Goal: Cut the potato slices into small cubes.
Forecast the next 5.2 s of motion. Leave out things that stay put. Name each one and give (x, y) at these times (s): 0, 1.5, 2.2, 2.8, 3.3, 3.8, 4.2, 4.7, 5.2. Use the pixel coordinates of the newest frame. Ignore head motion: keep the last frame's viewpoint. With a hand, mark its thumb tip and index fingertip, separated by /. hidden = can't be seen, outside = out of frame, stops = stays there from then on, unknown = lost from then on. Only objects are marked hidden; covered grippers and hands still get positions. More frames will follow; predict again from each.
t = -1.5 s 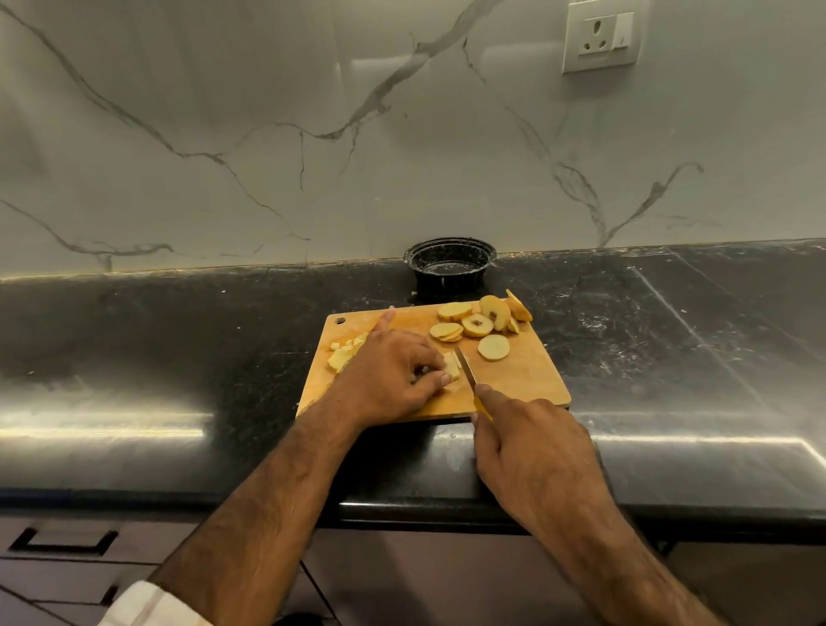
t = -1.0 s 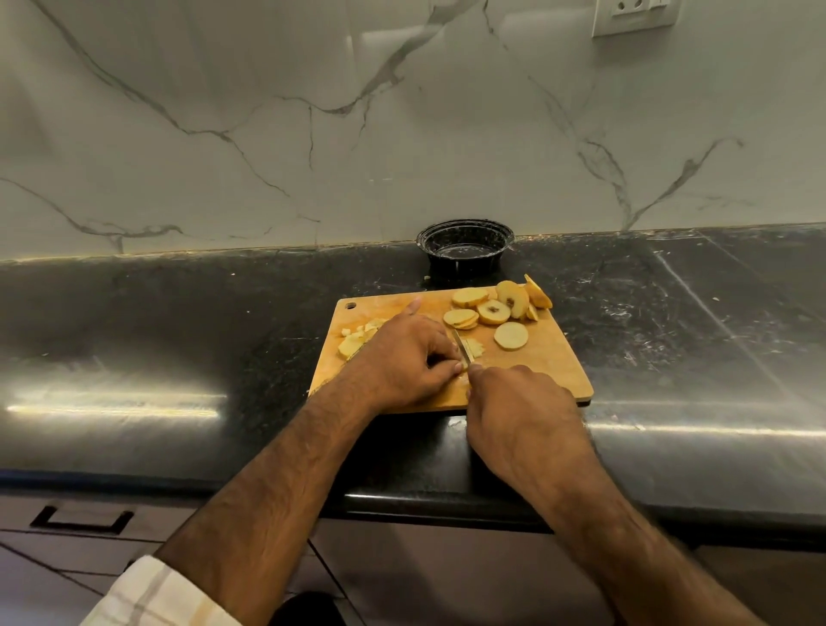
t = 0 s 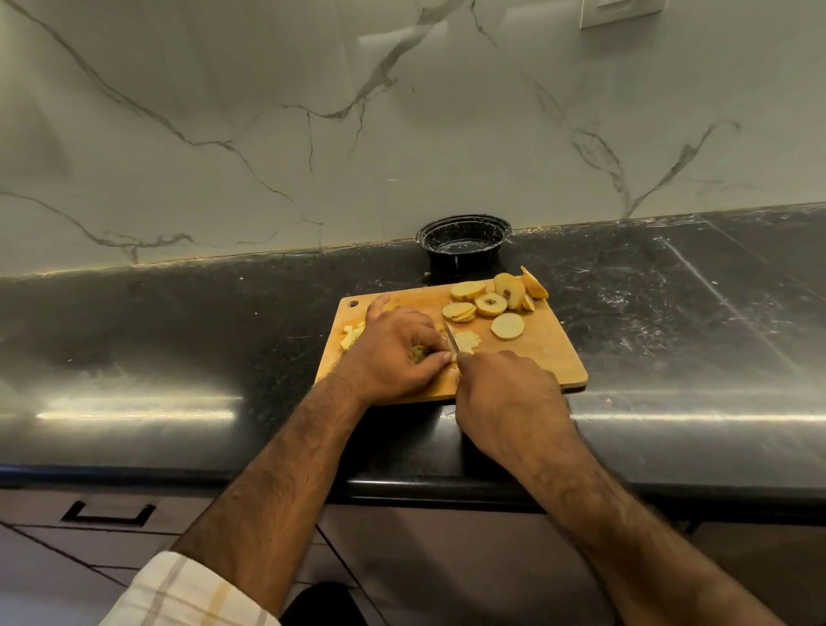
yellow-handled knife: (458, 354) (470, 389) (446, 358) (502, 371) (422, 365) (465, 359) (449, 352) (441, 348) (448, 365)
partly cut potato slice: (462, 342) (460, 347) (458, 342) (457, 350) (410, 350) hidden hidden hidden hidden
pile of diced potato: (352, 336) (352, 336) (352, 336) (352, 336) (399, 348) stops
left hand: (448, 349)/(448, 351) (445, 351)/(446, 345) (439, 349)/(438, 351) (405, 324)/(390, 322) (400, 318)/(395, 306) (426, 351)/(400, 308) (425, 354)/(428, 312) (414, 334)/(404, 306) (404, 323)/(389, 299)
right hand: (460, 388)/(459, 375) (476, 419)/(476, 404) (444, 394)/(443, 376) (502, 378)/(505, 375) (418, 372)/(422, 353) (467, 360)/(466, 343) (454, 348)/(454, 335) (456, 340)/(448, 337) (436, 367)/(444, 339)

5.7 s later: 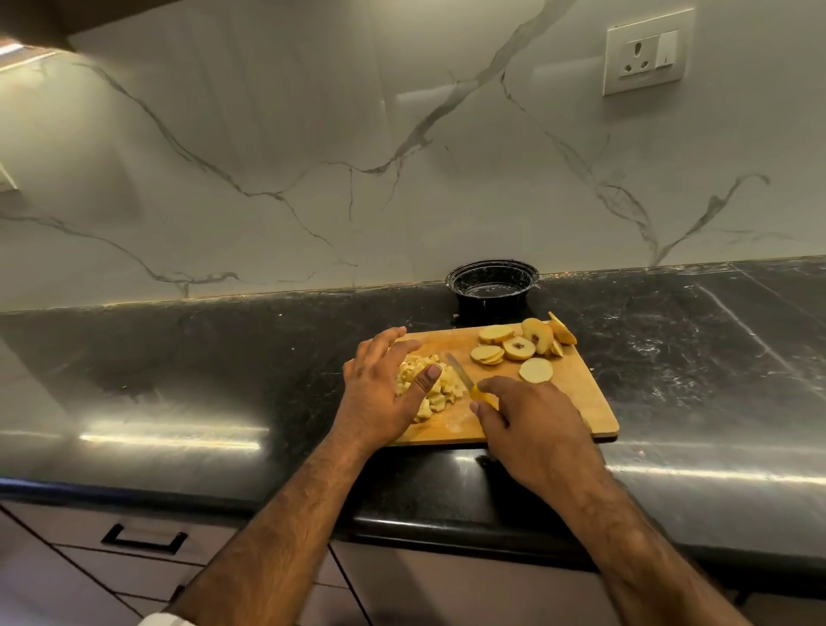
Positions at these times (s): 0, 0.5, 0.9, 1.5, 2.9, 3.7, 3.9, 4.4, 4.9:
yellow-handled knife: (474, 391) (517, 390) (512, 390) (515, 389) (523, 400) (519, 411) stops
round potato slice: (485, 351) (487, 352) (488, 352) (462, 321) (491, 393) (497, 395) stops
left hand: (432, 363)/(420, 341) (490, 341)/(482, 341) (492, 344)/(487, 325) (452, 320)/(461, 314) (494, 380)/(498, 372) (493, 394)/(501, 386) (498, 394)/(506, 384) (495, 395)/(501, 384) (499, 398)/(501, 393)
right hand: (472, 393)/(476, 373) (513, 392)/(511, 373) (508, 395)/(503, 379) (508, 394)/(502, 382) (510, 406)/(526, 380) (519, 422)/(519, 386) (521, 419)/(524, 383) (518, 430)/(519, 388) (519, 451)/(519, 413)

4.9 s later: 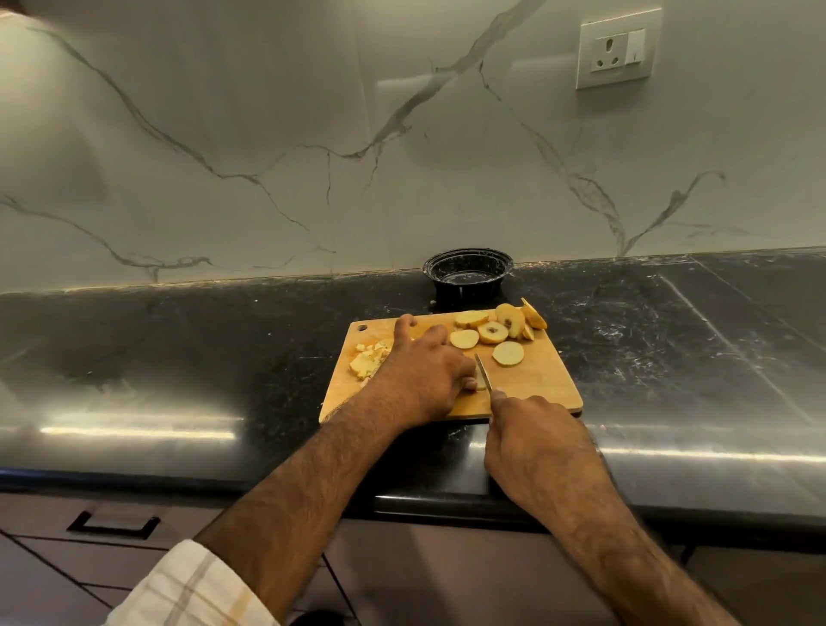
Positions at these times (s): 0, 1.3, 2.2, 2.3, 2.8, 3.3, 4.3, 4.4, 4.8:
yellow-handled knife: (490, 390) (479, 384) (475, 388) (475, 388) (482, 395) (472, 393) (517, 390) (504, 393) (490, 394)
left hand: (473, 378)/(475, 374) (473, 376)/(474, 372) (465, 374)/(463, 371) (466, 375)/(463, 371) (463, 376)/(461, 374) (464, 374)/(460, 370) (456, 374)/(461, 366) (454, 374)/(458, 363) (468, 371)/(471, 366)
right hand: (490, 426)/(491, 392) (479, 418)/(480, 409) (471, 404)/(475, 390) (471, 409)/(474, 394) (481, 401)/(482, 382) (470, 419)/(473, 414) (518, 390)/(513, 374) (506, 394)/(500, 375) (489, 395)/(485, 384)

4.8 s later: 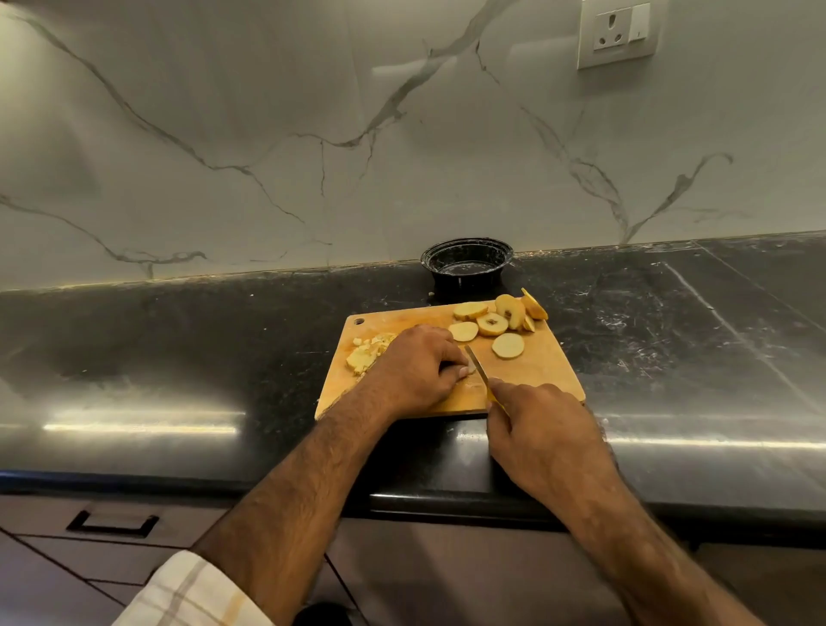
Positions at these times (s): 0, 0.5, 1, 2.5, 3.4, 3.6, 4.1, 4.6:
yellow-handled knife: (489, 388) (495, 403) (480, 385) (483, 405) (469, 396) (487, 392) (482, 386) (432, 374)
round potato slice: (465, 365) (469, 367) (466, 366) (467, 363) (465, 364) (462, 363) (462, 363) (422, 370)
pile of diced potato: (368, 354) (368, 354) (368, 354) (368, 354) (368, 354) (368, 354) (368, 354) (408, 365)
left hand: (467, 365)/(470, 359) (471, 363)/(469, 360) (462, 362)/(460, 359) (460, 363)/(453, 360) (451, 361)/(447, 358) (453, 363)/(449, 359) (406, 325)/(395, 320) (409, 334)/(400, 323)
right hand: (488, 390)/(484, 378) (496, 417)/(494, 409) (482, 391)/(479, 379) (490, 418)/(487, 419) (475, 421)/(475, 416) (498, 400)/(490, 393) (481, 393)/(486, 390) (431, 386)/(433, 367)

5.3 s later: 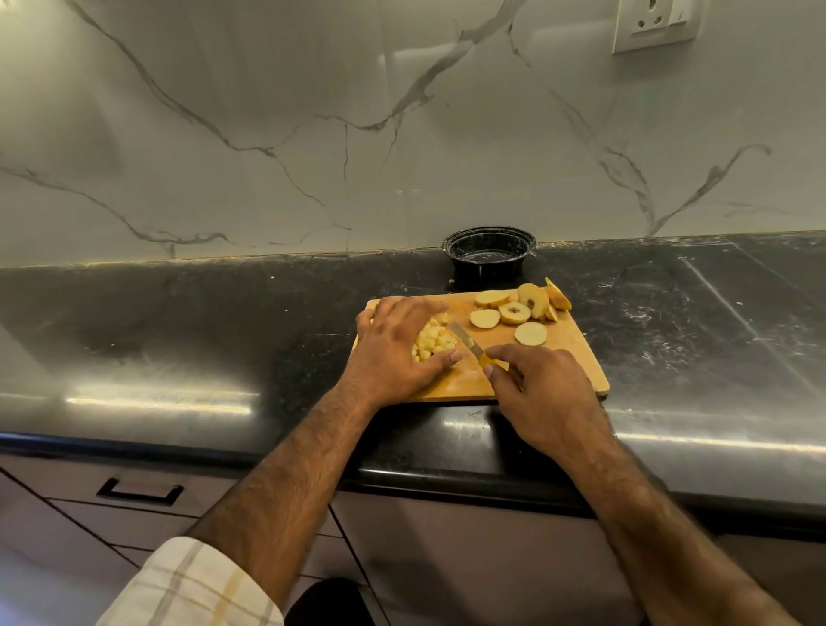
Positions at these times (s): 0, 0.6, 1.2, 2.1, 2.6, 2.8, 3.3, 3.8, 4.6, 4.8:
yellow-handled knife: (483, 358) (491, 356) (494, 327) (519, 350) (505, 340) (509, 346) (520, 349) (520, 352) stops
round potato slice: (484, 318) (484, 318) (484, 318) (487, 310) (478, 306) (481, 300) (480, 311) (488, 341) (489, 347) (495, 350)
pile of diced potato: (432, 341) (438, 349) (426, 339) (415, 318) stops
left hand: (457, 350)/(445, 308) (435, 345)/(441, 335) (435, 332)/(428, 310) (486, 309)/(488, 303) (473, 308)/(477, 301) (473, 302)/(478, 296) (468, 307)/(482, 300) (483, 342)/(494, 330) (488, 346)/(494, 328) (501, 349)/(493, 330)
right hand: (488, 358)/(486, 340) (498, 352)/(497, 342) (503, 326)/(499, 321) (517, 353)/(524, 341) (500, 347)/(503, 321) (507, 346)/(507, 326) (520, 359)/(513, 342) (509, 359)/(519, 332) (506, 363)/(516, 332) (507, 363)/(512, 335)

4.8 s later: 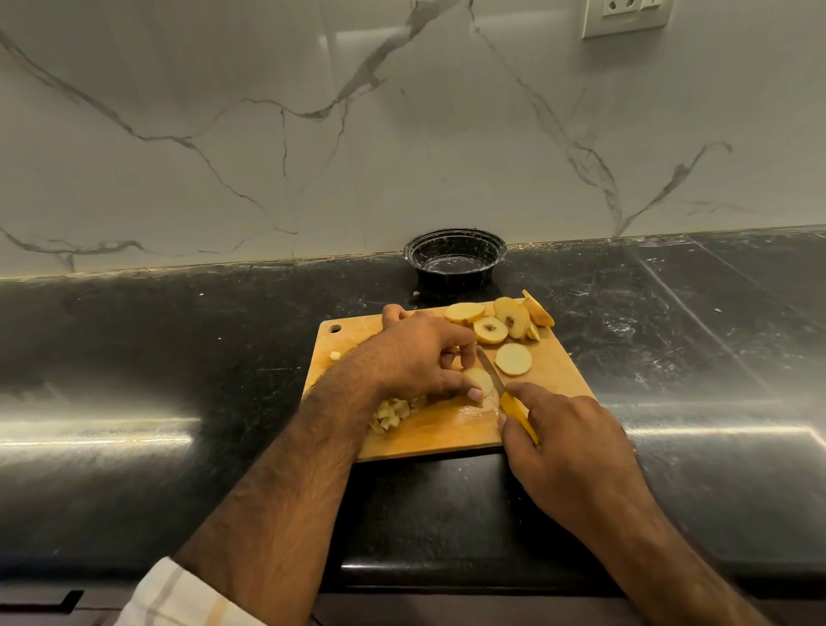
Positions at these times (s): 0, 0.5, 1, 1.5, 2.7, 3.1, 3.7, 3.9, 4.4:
yellow-handled knife: (503, 394) (499, 401) (508, 416) (529, 440) (535, 454) (493, 414) (520, 449) (529, 439) (485, 414)
left hand: (483, 382)/(472, 358) (478, 384)/(480, 373) (481, 383)/(485, 369) (478, 384)/(483, 373) (464, 383)/(474, 376) (467, 381)/(471, 374) (465, 380)/(471, 370) (466, 380)/(468, 373) (463, 378)/(462, 373)
right hand: (496, 408)/(497, 368) (494, 406)/(492, 364) (505, 438)/(497, 397) (528, 450)/(520, 426) (539, 461)/(528, 430) (493, 420)/(487, 402) (524, 468)/(513, 437) (534, 448)/(521, 418) (486, 421)/(479, 403)

